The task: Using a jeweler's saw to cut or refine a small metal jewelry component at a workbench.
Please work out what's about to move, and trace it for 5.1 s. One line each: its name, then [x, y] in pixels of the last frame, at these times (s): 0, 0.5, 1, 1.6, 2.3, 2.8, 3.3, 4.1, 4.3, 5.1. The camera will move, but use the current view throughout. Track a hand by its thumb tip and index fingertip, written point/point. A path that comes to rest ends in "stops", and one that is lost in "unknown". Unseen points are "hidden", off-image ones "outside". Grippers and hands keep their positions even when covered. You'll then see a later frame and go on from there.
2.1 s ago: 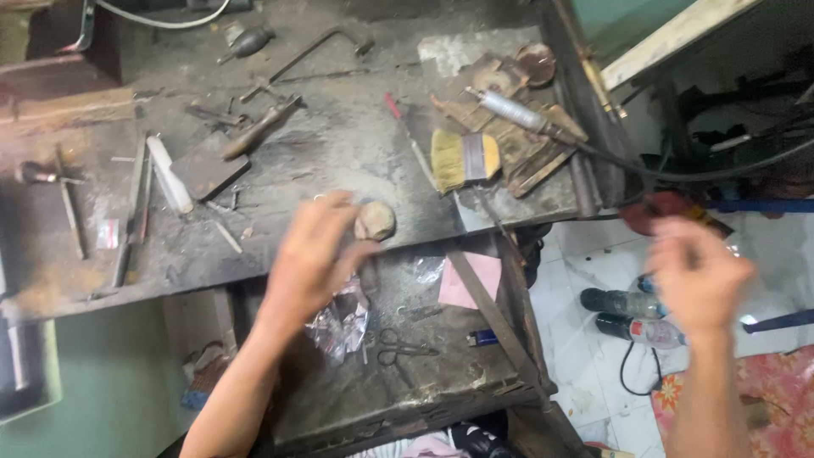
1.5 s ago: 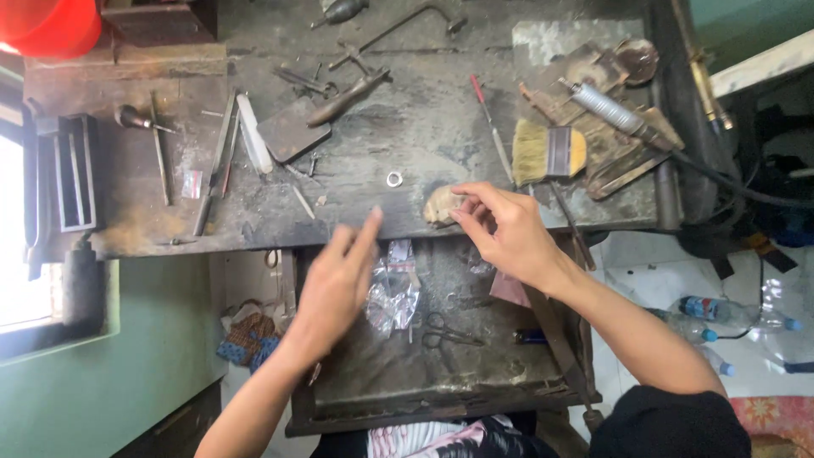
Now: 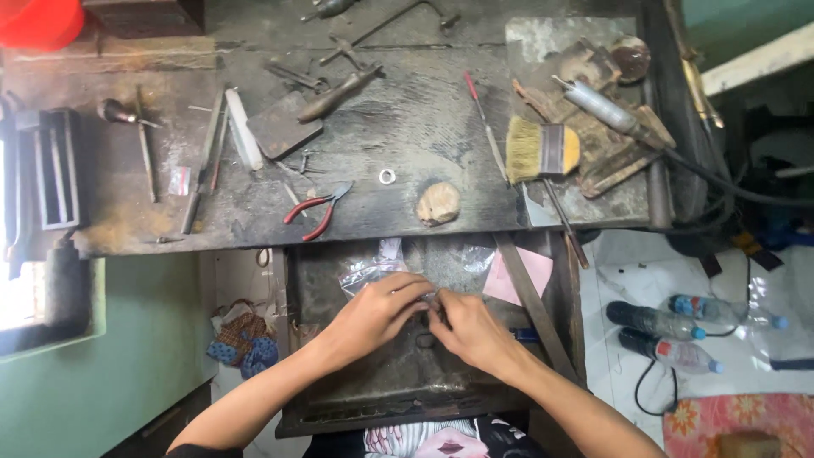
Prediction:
jeweler's saw: [361, 51] [361, 51] [361, 51] [361, 51] [361, 51] [361, 51] [361, 51] [575, 220] [548, 242] [432, 213]
small silver metal strip: hidden [415, 286] [423, 291] [415, 284] [407, 275] [412, 271] [412, 270] [407, 197] [423, 200] [432, 207]
left hand: [426, 303]/[432, 292] [404, 301]/[424, 286] [421, 291]/[430, 289] [421, 289]/[422, 287] [414, 278]/[417, 271] [411, 279]/[415, 261] [413, 281]/[414, 271] [406, 202]/[394, 194] [424, 207]/[415, 203] [432, 209]/[430, 204]
right hand: [429, 314]/[440, 314] [466, 322]/[464, 311] [435, 252]/[429, 257] [315, 204]/[302, 169] [431, 200]/[425, 202] [429, 199]/[427, 203] [363, 104]/[361, 75] [550, 259]/[529, 231] [533, 294]/[513, 262] [456, 262]/[452, 240]

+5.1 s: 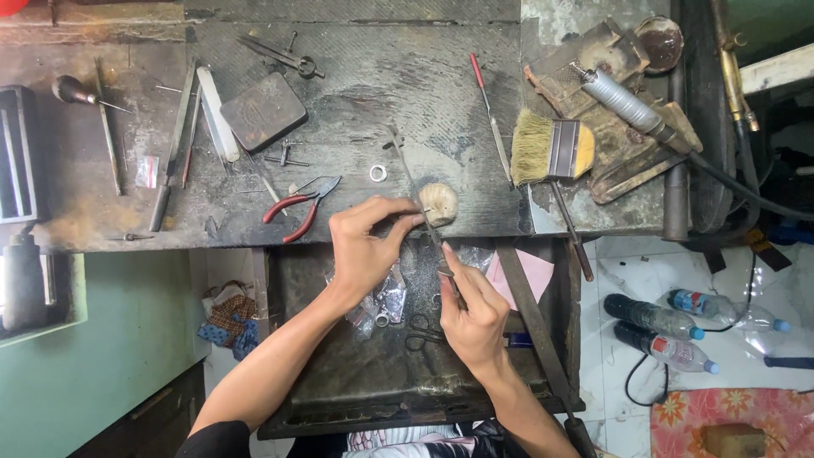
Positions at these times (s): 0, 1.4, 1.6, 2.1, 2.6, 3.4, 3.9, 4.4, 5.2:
jeweler's saw: [424, 216] [413, 218] [440, 218] [481, 182] stops
silver ring: [378, 173] [378, 173] [378, 173] [378, 173] [379, 169] [424, 222] stops
small silver metal strip: [424, 211] [422, 211] [413, 197] [450, 252] [462, 226] [430, 231] [427, 239] stops
left hand: [423, 213]/[421, 209] [413, 213]/[422, 211] [404, 201]/[410, 199] [446, 261]/[435, 247] [390, 179]/[383, 158] [425, 228]/[427, 214] stops
right hand: [448, 272]/[444, 249] [441, 268]/[437, 243] [473, 263]/[477, 240] [465, 251]/[459, 241] [469, 233]/[462, 225] [443, 232]/[436, 234] [432, 241]/[428, 249] stops

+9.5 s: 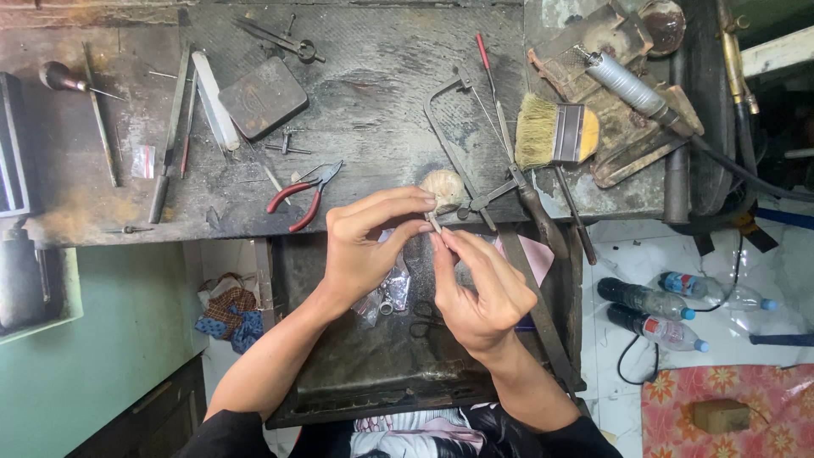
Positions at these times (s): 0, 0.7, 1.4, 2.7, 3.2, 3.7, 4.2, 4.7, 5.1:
jeweler's saw: [488, 164] [488, 164] [488, 164] [488, 164] [510, 172] [455, 205] [447, 195] stops
silver ring: [430, 215] [430, 215] [430, 215] [376, 160] [376, 160] hidden hidden hidden hidden
small silver metal strip: [436, 225] [435, 225] [435, 225] [416, 182] [441, 171] stops
left hand: [435, 219]/[433, 207] [435, 219]/[433, 207] [435, 219]/[433, 207] [413, 188]/[414, 175] [438, 172]/[448, 168] [441, 173]/[447, 164] [440, 173]/[444, 166] stops
right hand: [441, 230]/[445, 235] [436, 232]/[438, 237] [438, 231]/[439, 236] [531, 221]/[541, 221] [537, 218]/[549, 201] [457, 264]/[466, 237] [450, 256]/[457, 232] stops

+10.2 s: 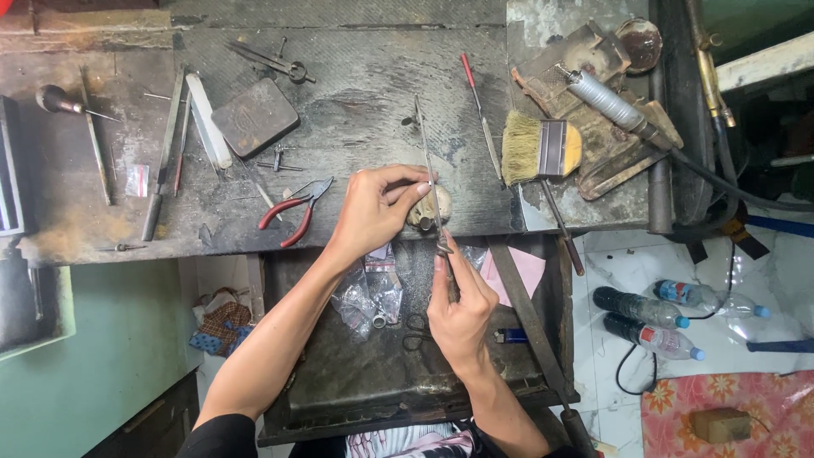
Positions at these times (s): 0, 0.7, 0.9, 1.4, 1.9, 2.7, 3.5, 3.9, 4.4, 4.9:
jeweler's saw: [434, 198] [435, 197] [434, 197] [435, 199] [438, 216] [436, 197] [437, 211] [445, 221] [438, 197] [436, 196]
right hand: [441, 259]/[442, 236] [442, 257]/[444, 233] [442, 258]/[444, 234] [444, 260]/[446, 234] [441, 282]/[450, 259] [443, 257]/[444, 236] [440, 274]/[445, 252] [443, 283]/[447, 269] [447, 259]/[438, 244] [446, 260]/[442, 242]

